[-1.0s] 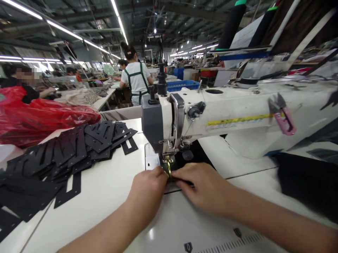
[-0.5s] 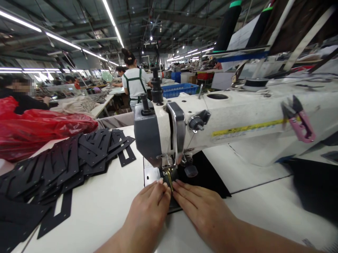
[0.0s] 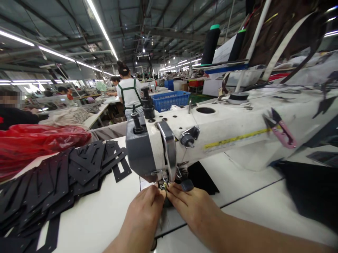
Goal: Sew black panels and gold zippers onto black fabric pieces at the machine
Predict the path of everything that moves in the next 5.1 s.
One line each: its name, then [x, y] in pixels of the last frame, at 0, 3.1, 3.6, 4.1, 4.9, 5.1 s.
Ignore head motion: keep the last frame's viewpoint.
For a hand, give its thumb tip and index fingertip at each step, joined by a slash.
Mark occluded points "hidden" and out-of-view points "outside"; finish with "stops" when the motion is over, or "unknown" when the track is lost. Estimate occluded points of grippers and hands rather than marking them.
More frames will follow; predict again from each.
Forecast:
black fabric piece with gold zipper and slotted panel: [194, 180] [208, 216] [206, 204] [204, 214] [200, 208] [201, 206]
left hand: [163, 201]/[167, 199] outside [211, 247]/[218, 226] [162, 214]/[166, 204] [162, 203]/[166, 198] [163, 204]/[166, 199]

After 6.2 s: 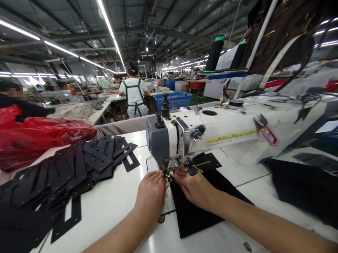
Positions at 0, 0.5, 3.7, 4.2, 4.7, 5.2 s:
black fabric piece with gold zipper: [305, 188] [305, 188] outside outside outside outside
right hand: [178, 178]/[171, 181] [179, 180]/[172, 182] [334, 199]/[322, 183] outside outside/[225, 229] [266, 229]/[261, 228]

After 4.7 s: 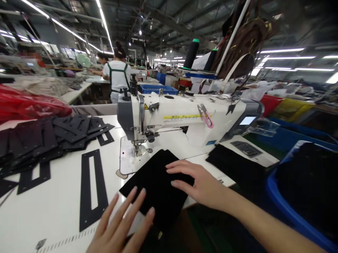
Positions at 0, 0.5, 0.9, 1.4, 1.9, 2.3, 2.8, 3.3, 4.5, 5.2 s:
black fabric piece with gold zipper: [157, 188] [156, 186] [152, 187] [148, 189] [162, 205] [172, 175] [152, 186] [165, 183] [168, 178] [163, 182]
left hand: [143, 234]/[160, 218] [148, 194]/[145, 204] [135, 200]/[132, 181] [129, 191]/[127, 195] [132, 165]/[126, 173] [140, 150]/[137, 154] [124, 192]/[130, 178] [143, 212]/[140, 167] [149, 206]/[138, 161] [149, 211]/[141, 161]
right hand: [171, 190]/[164, 175] [187, 173]/[186, 174] [182, 160]/[183, 162] [174, 188]/[176, 189] [198, 163]/[200, 170] [205, 147]/[202, 150] [165, 196]/[160, 198] [165, 150]/[168, 154] [169, 150]/[167, 142] [166, 168]/[170, 151]

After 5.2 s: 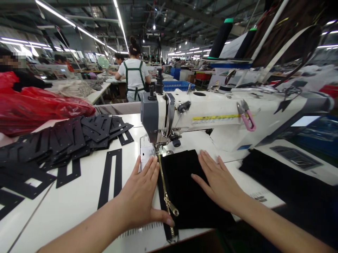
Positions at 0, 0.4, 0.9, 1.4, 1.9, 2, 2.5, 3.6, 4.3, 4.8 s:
black fabric piece with gold zipper: [189, 190] [188, 189] [187, 191] [186, 192] [185, 192] [186, 192] [188, 184] [188, 177] stops
black slotted panel: [111, 181] [111, 181] [112, 192] [127, 209] [140, 207] [139, 205] [164, 196] [150, 189] [159, 190] [161, 188]
left hand: [177, 225]/[163, 164] [175, 229]/[162, 165] [121, 238]/[121, 181] [90, 246]/[122, 228] [115, 215]/[136, 196] [118, 195]/[137, 183] [150, 178]/[162, 169] [151, 179]/[161, 169] [153, 177]/[162, 169] [153, 177]/[160, 169]
right hand: [190, 174]/[194, 154] [167, 192]/[160, 167] [161, 185]/[157, 167] [171, 187]/[157, 170] [167, 205]/[157, 177] [166, 193]/[157, 170] [170, 187]/[158, 169] [166, 187]/[157, 162] [170, 181]/[158, 165] [172, 183]/[157, 167]

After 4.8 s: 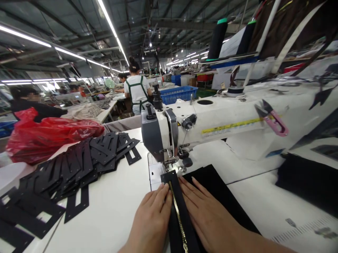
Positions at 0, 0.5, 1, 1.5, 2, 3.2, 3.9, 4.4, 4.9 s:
black fabric piece with gold zipper: [210, 204] [205, 189] [206, 186] [205, 183] [207, 185] [213, 202] [210, 192] [204, 177] [199, 170]
black slotted panel: [178, 214] [179, 204] [180, 199] [180, 197] [180, 199] [182, 205] [182, 201] [177, 184] [173, 172]
left hand: [166, 205]/[174, 194] [167, 187]/[174, 180] [170, 186]/[176, 177] [170, 186]/[175, 177] [168, 186]/[176, 177] [169, 200]/[178, 192] [169, 193]/[177, 188] [173, 192]/[177, 186] [169, 178]/[175, 178]
right hand: [191, 212]/[170, 191] [188, 192]/[170, 178] stops

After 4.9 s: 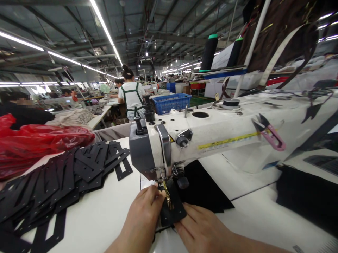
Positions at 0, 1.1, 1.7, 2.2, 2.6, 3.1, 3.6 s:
black fabric piece with gold zipper: [196, 188] [192, 185] [192, 187] [196, 188] [194, 179] [195, 173] [195, 173]
left hand: [163, 200]/[169, 197] [159, 214]/[171, 203] [161, 214]/[171, 203] [166, 224]/[171, 219] [163, 207]/[170, 201] [160, 197]/[166, 192] [160, 195]/[165, 195]
right hand: [182, 222]/[171, 223] [175, 190]/[171, 192] [175, 183]/[174, 187] [182, 218]/[171, 214] [178, 202]/[174, 209] [174, 187]/[164, 191] [175, 190]/[166, 194]

